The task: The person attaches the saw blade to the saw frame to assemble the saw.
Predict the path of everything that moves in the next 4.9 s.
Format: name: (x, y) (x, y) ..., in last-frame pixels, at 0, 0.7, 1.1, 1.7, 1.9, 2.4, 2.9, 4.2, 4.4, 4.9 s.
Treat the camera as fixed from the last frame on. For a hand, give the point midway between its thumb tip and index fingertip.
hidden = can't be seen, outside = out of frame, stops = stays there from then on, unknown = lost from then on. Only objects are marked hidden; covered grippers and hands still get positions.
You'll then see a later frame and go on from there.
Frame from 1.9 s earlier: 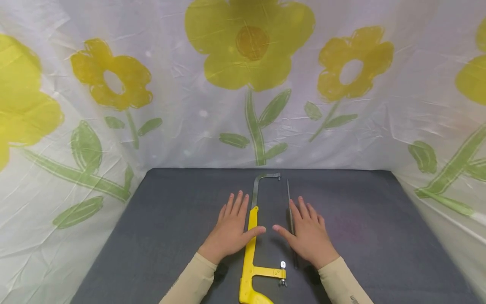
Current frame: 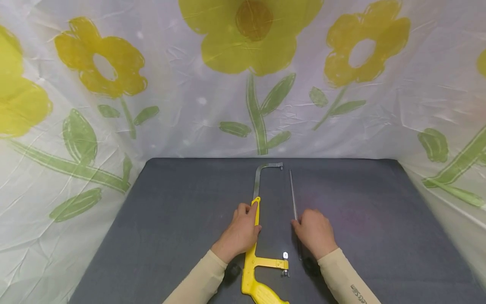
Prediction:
thin metal saw blade: (295, 211) (293, 212) (292, 211) (290, 211) (292, 211) (293, 211) (287, 207) (283, 209) stops
right hand: (293, 226) (294, 226) (293, 227) (288, 226) (289, 224) (290, 216) (285, 214) (282, 220) (281, 223) (282, 226)

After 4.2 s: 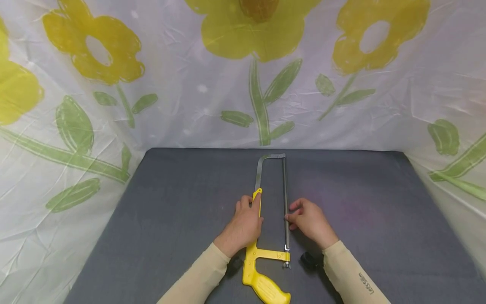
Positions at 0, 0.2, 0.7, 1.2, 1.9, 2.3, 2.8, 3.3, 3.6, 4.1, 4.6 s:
right hand: (284, 214) (283, 216) (284, 219) (285, 220) (285, 223) (286, 253) (281, 265) (283, 268) stops

